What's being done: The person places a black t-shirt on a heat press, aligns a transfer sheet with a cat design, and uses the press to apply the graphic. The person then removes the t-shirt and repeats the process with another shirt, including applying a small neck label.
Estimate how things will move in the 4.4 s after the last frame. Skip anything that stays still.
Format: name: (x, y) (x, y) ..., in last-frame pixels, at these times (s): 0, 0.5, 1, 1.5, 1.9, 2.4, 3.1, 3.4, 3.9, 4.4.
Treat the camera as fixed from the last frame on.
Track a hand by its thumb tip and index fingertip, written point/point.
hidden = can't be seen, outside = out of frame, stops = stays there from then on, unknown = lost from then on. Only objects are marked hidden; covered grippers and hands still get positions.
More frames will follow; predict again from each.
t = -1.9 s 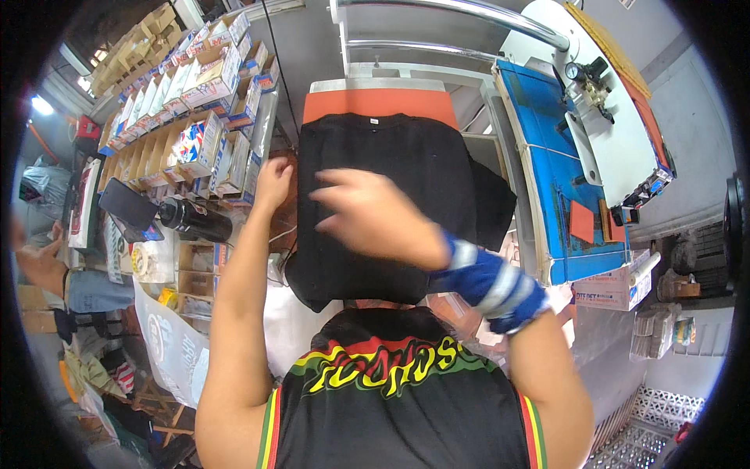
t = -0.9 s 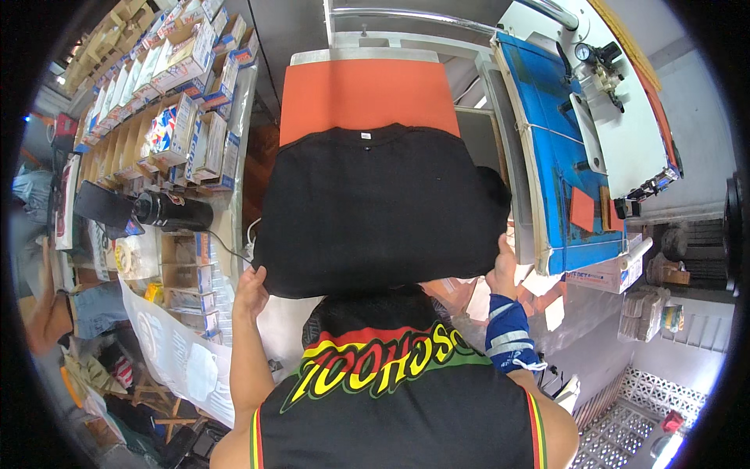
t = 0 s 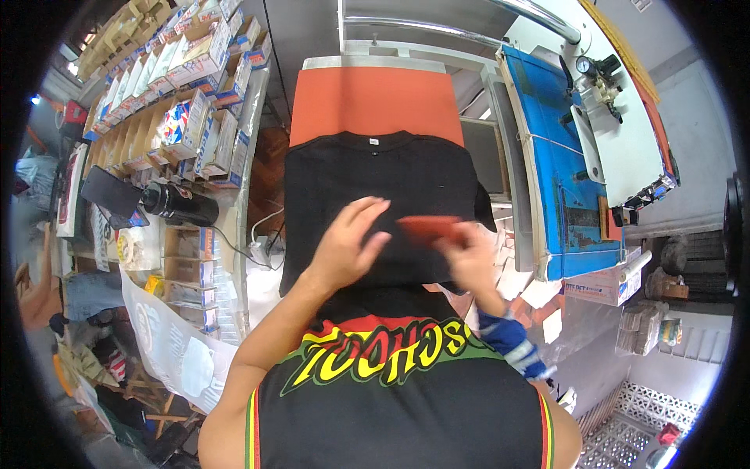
black t-shirt: (381, 223) (374, 222) (378, 226) (378, 225) (378, 226) (379, 237) (378, 230) (381, 240) (379, 230) (378, 230)
small orange rubber pad: (429, 229) (357, 121) hidden hidden hidden hidden hidden hidden hidden hidden
left hand: (377, 231)/(378, 212) (335, 115)/(341, 106) (370, 141)/(374, 137) (363, 150)/(357, 140) (363, 150)/(355, 141) (366, 166)/(368, 157) (375, 150)/(376, 152) (355, 174)/(352, 165) (358, 150)/(353, 145) (363, 148)/(355, 142)
right hand: (448, 238)/(456, 229) (389, 145)/(390, 129) (392, 147)/(395, 135) (396, 149)/(399, 140) (394, 147)/(395, 137) (398, 170)/(398, 161) (390, 145)/(396, 139) (402, 168)/(405, 162) (400, 153)/(404, 147) (392, 148)/(396, 142)

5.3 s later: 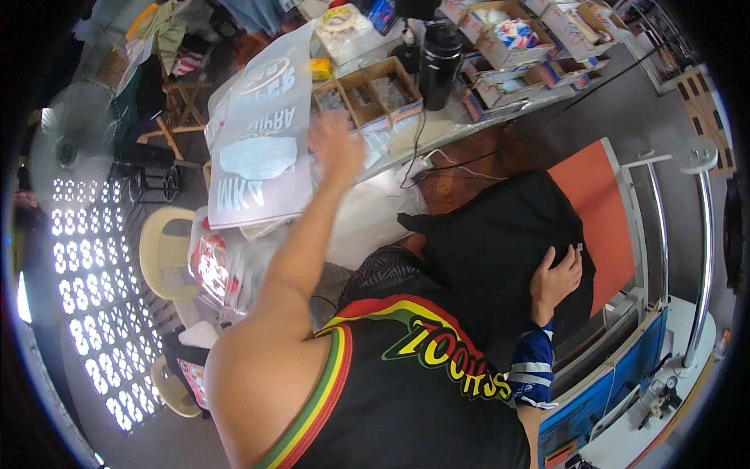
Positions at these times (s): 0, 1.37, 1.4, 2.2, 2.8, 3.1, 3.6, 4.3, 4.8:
small neck label transfer: hidden hidden hidden (282, 134) (314, 121) (498, 275) (537, 277) (565, 256) (565, 255)
left hand: (368, 139)/(350, 115) (285, 126)/(284, 124) (284, 127)/(284, 126) (280, 131)/(276, 127) (317, 118)/(315, 117) (498, 261)/(499, 255) (535, 259)/(534, 257) (540, 258)/(560, 247) (541, 258)/(561, 246)
right hand: (553, 249)/(574, 245) (555, 254)/(575, 251) (555, 254)/(575, 251) (555, 249)/(574, 245) (554, 259)/(568, 255) (493, 281)/(511, 267) (548, 284)/(545, 279) (544, 273)/(565, 268) (542, 273)/(563, 267)

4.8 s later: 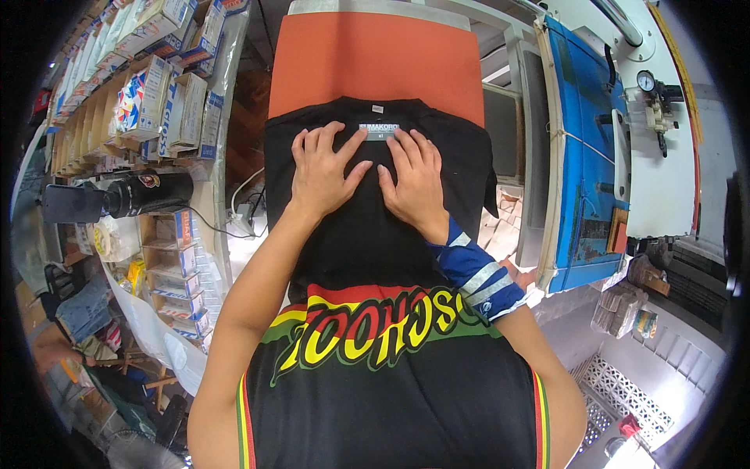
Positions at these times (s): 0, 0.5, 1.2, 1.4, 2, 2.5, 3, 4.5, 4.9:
blue and white heat press head: (619, 156) (619, 156) (619, 156) (619, 156) (619, 156) (619, 156) (619, 156) (585, 142) (496, 156)
left hand: (365, 164)/(364, 133) (365, 165)/(363, 135) (363, 165)/(362, 135) (363, 164)/(361, 134) (363, 166)/(361, 136) (364, 165)/(362, 137) (365, 162)/(361, 133) (300, 291)/(297, 289) (306, 297)/(306, 297)

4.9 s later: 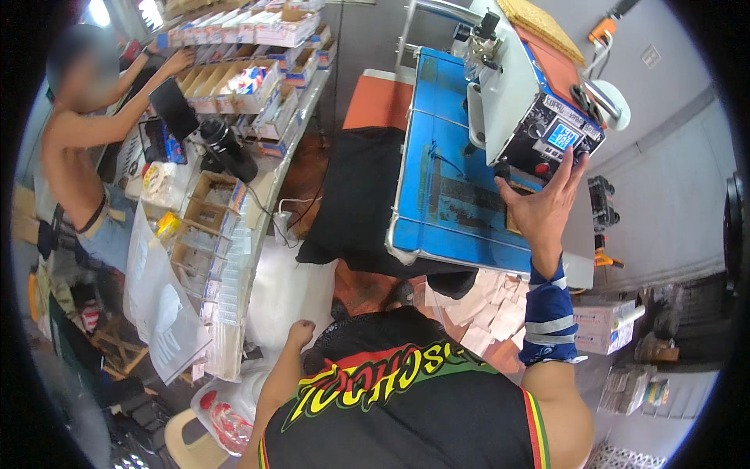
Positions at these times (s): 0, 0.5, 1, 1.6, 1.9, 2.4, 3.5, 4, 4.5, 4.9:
blue and white heat press head: (486, 135) (429, 122) (431, 129) (433, 140) (436, 136) (393, 159) (438, 143) (436, 148) (438, 133) (450, 127)
left hand: (313, 324)/(312, 327) (310, 366)/(312, 366) (324, 346)/(314, 345) (358, 384)/(365, 391) (361, 398)/(361, 398) outside (360, 367)/(354, 366) (356, 382)/(354, 385) (317, 330)/(315, 331) (308, 321)/(307, 320)
right hand: (503, 179)/(571, 145) (442, 161)/(501, 114) (430, 173)/(442, 148) (421, 159)/(432, 135) (419, 151)/(428, 127) (385, 127)/(392, 95) (418, 154)/(431, 137) (419, 161)/(432, 149) (422, 166)/(440, 161) (425, 172)/(441, 169)

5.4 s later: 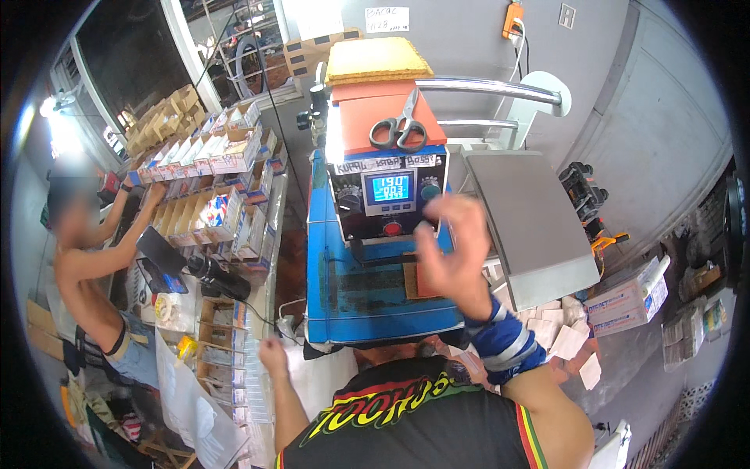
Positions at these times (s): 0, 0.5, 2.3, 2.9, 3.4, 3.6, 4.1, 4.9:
black t-shirt: (322, 349) (322, 349) (322, 349) (322, 349) (322, 349) (322, 349) (392, 293) (379, 297)
blue and white heat press head: (384, 211) (384, 211) (382, 212) (374, 215) (446, 192) (493, 184) (546, 181) (555, 190)
left hand: (275, 336)/(280, 339) (328, 166)/(319, 148) unknown
right hand: (421, 229)/(430, 207) (440, 144)/(437, 135) (353, 268)/(374, 262) (370, 262)/(393, 269) (489, 241)/(507, 245) (539, 218)/(547, 228) (581, 210)/(586, 220) (582, 208)/(583, 220)

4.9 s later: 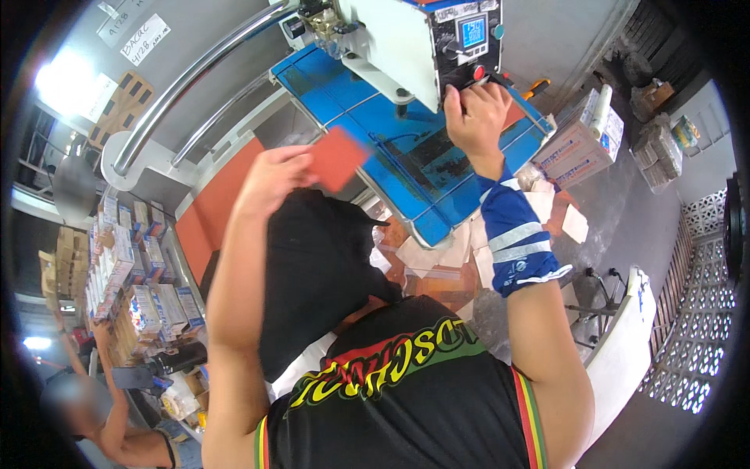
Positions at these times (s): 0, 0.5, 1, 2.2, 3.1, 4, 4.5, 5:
black t-shirt: (311, 276) (311, 276) (308, 269) (307, 339) (297, 367) (401, 275) (369, 390) (394, 341)
small orange rubber pad: (336, 159) (443, 142) stops
small neck label transfer: (241, 258) (241, 258) (241, 258) (241, 258) hidden hidden (334, 305) hidden
left hand: (301, 157)/(307, 150) (252, 339)/(271, 344) (369, 377)/(360, 367) (365, 402)/(350, 385) (421, 453)/(419, 436) (379, 421)/(363, 403) unknown
right hand: (446, 90)/(457, 104) (403, 301)/(406, 287) (366, 336)/(364, 325) (435, 345)/(432, 339) (370, 442)/(356, 432) (299, 450)/(272, 433) (259, 428)/(242, 415) (250, 398)/(232, 378)

